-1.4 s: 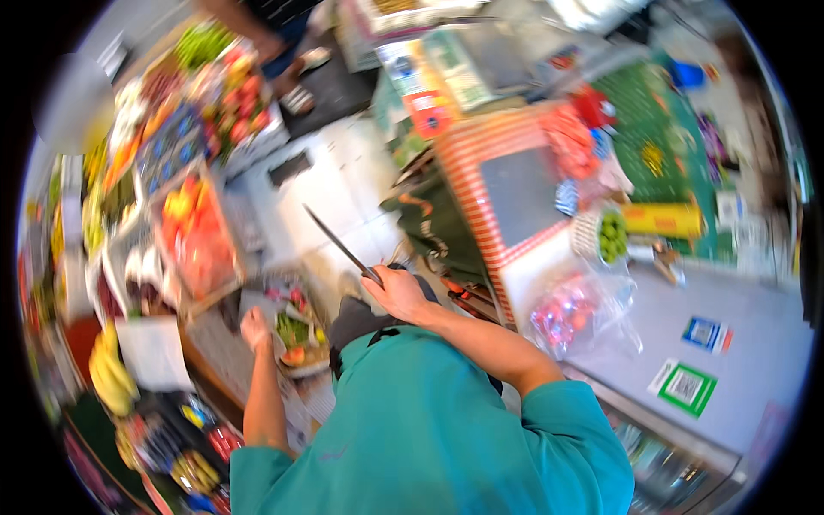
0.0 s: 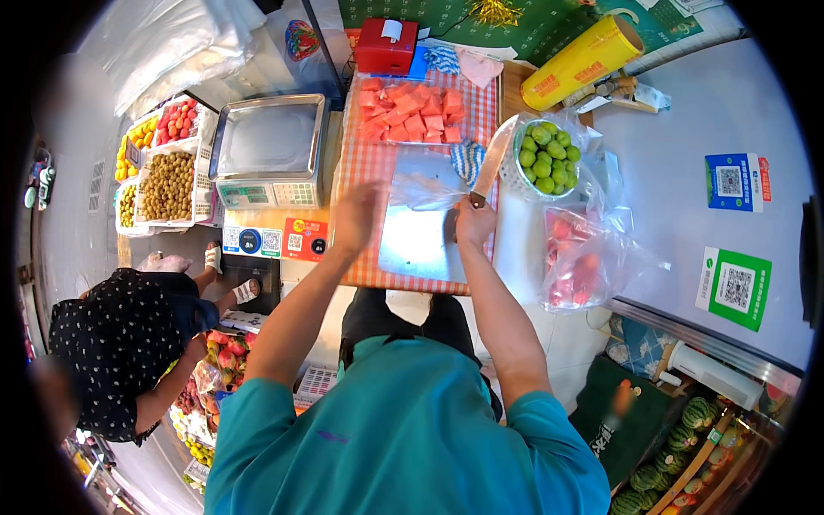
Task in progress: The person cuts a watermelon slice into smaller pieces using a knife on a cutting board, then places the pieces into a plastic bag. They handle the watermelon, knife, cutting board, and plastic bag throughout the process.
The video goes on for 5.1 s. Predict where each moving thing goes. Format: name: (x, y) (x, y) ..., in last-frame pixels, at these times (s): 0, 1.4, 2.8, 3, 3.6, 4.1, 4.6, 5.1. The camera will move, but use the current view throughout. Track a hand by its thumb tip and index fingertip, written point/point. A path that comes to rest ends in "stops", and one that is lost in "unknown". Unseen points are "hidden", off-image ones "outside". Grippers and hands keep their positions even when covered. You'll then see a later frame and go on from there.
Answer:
knife with wooden handle: (487, 174) (486, 225) (455, 225) stops
clear tray of watermelon cubes: (409, 112) (409, 112) (409, 112) (409, 112) (409, 112) (409, 112) (410, 117) (378, 139)
scrap of clear plastic film: (418, 191) (403, 221) (417, 227) (393, 240) hidden hidden hidden hidden
left hand: (375, 196)/(380, 184) (392, 216)/(390, 197) (411, 238)/(416, 229) (393, 246)/(394, 238) (379, 384)/(372, 385) (341, 370)/(340, 371) (361, 76)/(364, 82) (315, 141)/(319, 148)
right hand: (466, 195)/(463, 202) (493, 262)/(495, 255) (468, 242)/(477, 225) (467, 238)/(473, 223) (446, 219)/(447, 204) (467, 154)/(464, 159) (474, 149)/(472, 152) (447, 125)/(444, 129)

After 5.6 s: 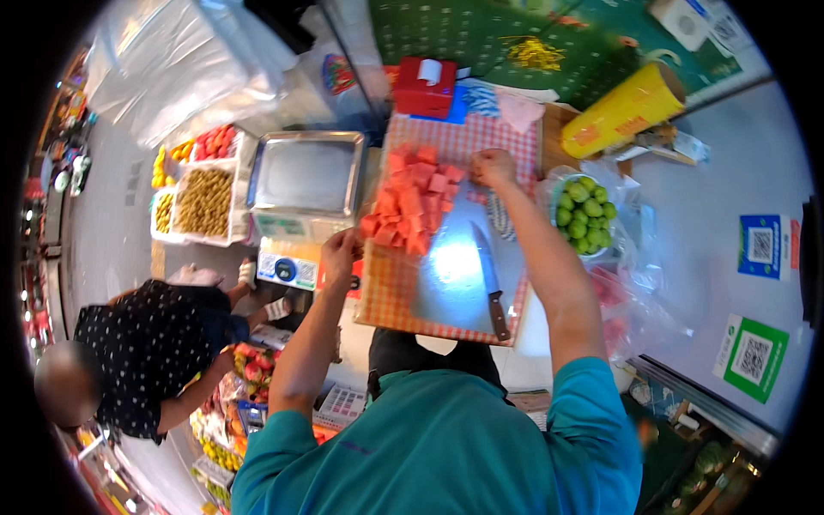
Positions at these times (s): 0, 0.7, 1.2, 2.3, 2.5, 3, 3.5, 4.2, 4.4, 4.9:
left hand: (346, 233)/(354, 236) (329, 309)/(336, 309) (344, 318)/(350, 319) (344, 322)/(351, 322) (342, 323)/(349, 323) (339, 326)/(344, 327) (343, 318)/(348, 319) (349, 324)/(356, 324) (341, 329)/(348, 328) (341, 329)/(349, 328)
right hand: (461, 154)/(460, 163) (597, 159)/(596, 160) (582, 157)/(584, 158) (575, 155)/(581, 157) (577, 156)/(580, 159) (603, 153)/(604, 151) (613, 149)/(613, 147) (486, 125)/(485, 121) (449, 133)/(449, 132) (444, 143)/(450, 133)

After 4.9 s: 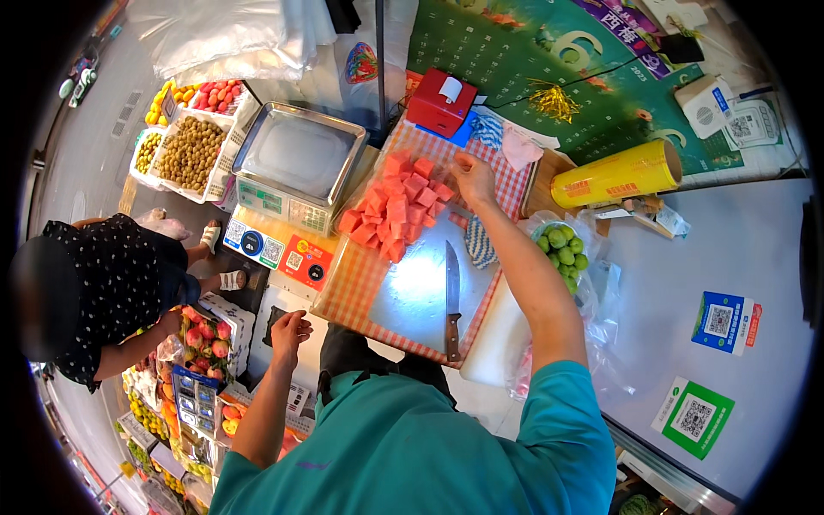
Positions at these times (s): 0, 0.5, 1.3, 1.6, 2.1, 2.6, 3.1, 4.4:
yellow roll of cling film: (615, 175) (614, 172) (594, 275) (573, 262) (560, 290) (513, 272) (469, 303) (514, 299)
left hand: (298, 312)/(305, 313) (331, 304)/(339, 303) (474, 342)/(496, 341) (471, 406)/(467, 405) (587, 287)/(580, 256) (485, 257)/(499, 258) (410, 243)/(420, 272) (424, 214)/(438, 234)
right hand: (453, 163)/(461, 156) (642, 157)/(667, 168) (654, 340)/(619, 267) (616, 335)/(581, 263) (594, 385)/(552, 298) (552, 319)/(534, 274) (537, 300)/(498, 271) (567, 287)/(536, 266)

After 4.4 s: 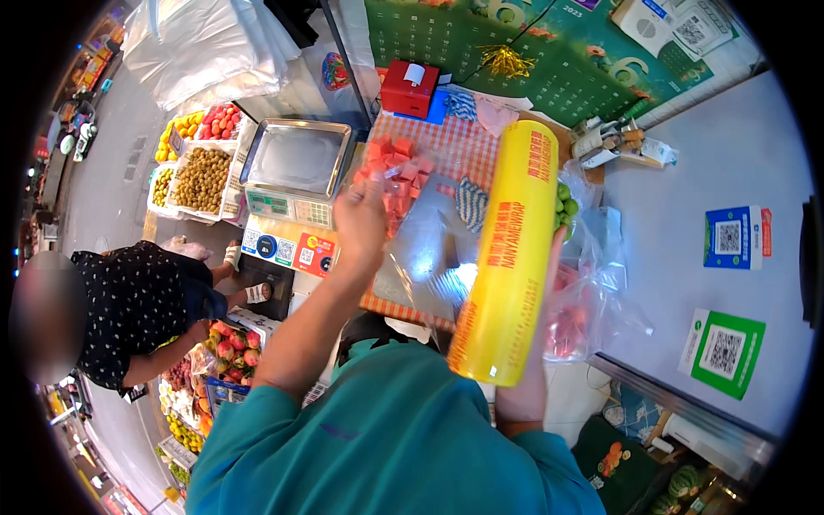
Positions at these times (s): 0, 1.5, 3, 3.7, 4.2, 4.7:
clear tray of watermelon cubes: (394, 180) (380, 177) (407, 283) (436, 282) (387, 262) (430, 272)
yellow roll of cling film: (506, 252) (428, 201) (443, 195) (549, 101) (579, 115) (572, 116)
left hand: (385, 170)/(404, 187) (351, 160)/(368, 158) (350, 250)/(397, 243) (363, 252)/(405, 247) (336, 244)/(379, 234) (355, 260)/(386, 239)
right hand: (546, 222)/(506, 205) (456, 199)/(438, 194) (440, 275)/(453, 229) (483, 167)/(503, 150) (546, 129)/(580, 135) (464, 233)/(430, 230)

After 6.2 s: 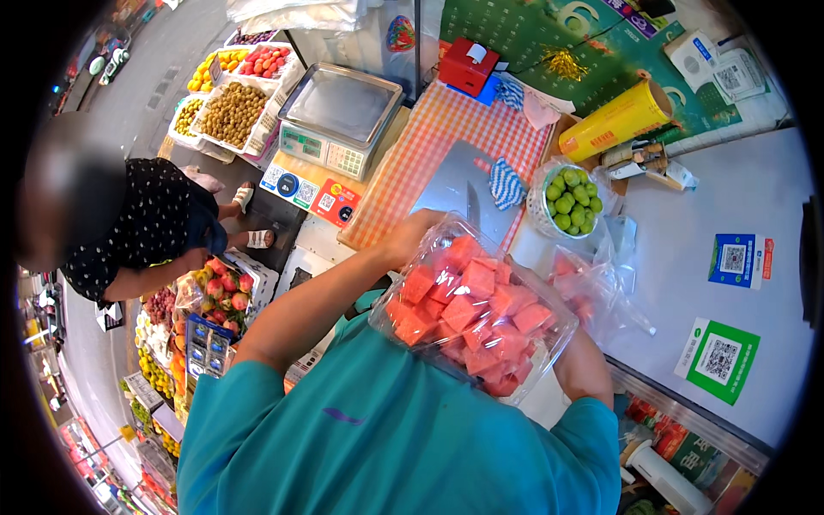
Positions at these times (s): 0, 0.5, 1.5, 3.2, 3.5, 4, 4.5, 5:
clear tray of watermelon cubes: (471, 313) (476, 255) (505, 143) hidden hidden hidden hidden hidden
translucent plastic bag: hidden hidden hidden (367, 334) (362, 330) (355, 324) (284, 354) (296, 327)
left hand: (452, 226)/(468, 215) (382, 157)/(437, 162) (395, 143)/(431, 130) (275, 351)/(286, 334) (308, 333)/(328, 334) (286, 331)/(299, 318) (301, 356)/(308, 348) (228, 350)/(237, 363)
right hand: (501, 250)/(472, 254) (520, 204)/(487, 193) (574, 179)/(556, 135) unknown

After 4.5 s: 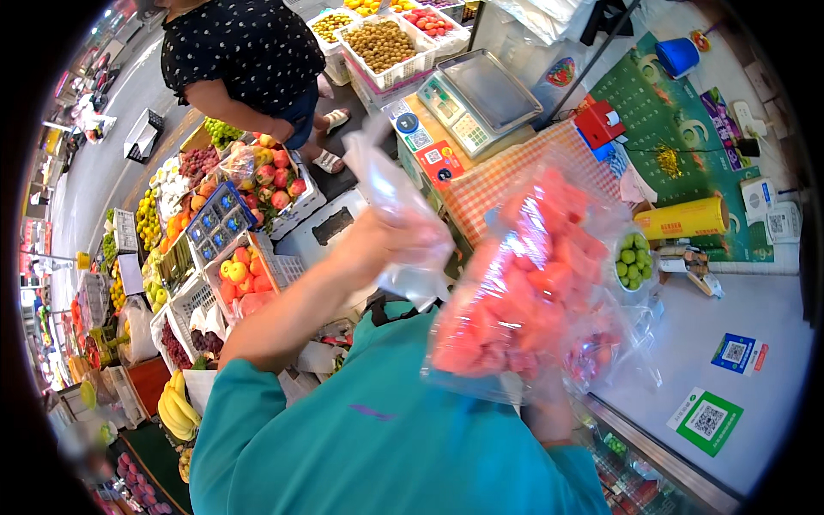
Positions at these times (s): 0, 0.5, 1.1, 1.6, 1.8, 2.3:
translucent plastic bag: (399, 212) (383, 219) (359, 147) (425, 133) (362, 152) (399, 148)
left hand: (421, 221)/(424, 222) (299, 198)/(295, 217) (355, 163)/(355, 156) (341, 113)/(360, 118) (276, 189)/(291, 176) (411, 306)/(399, 270)

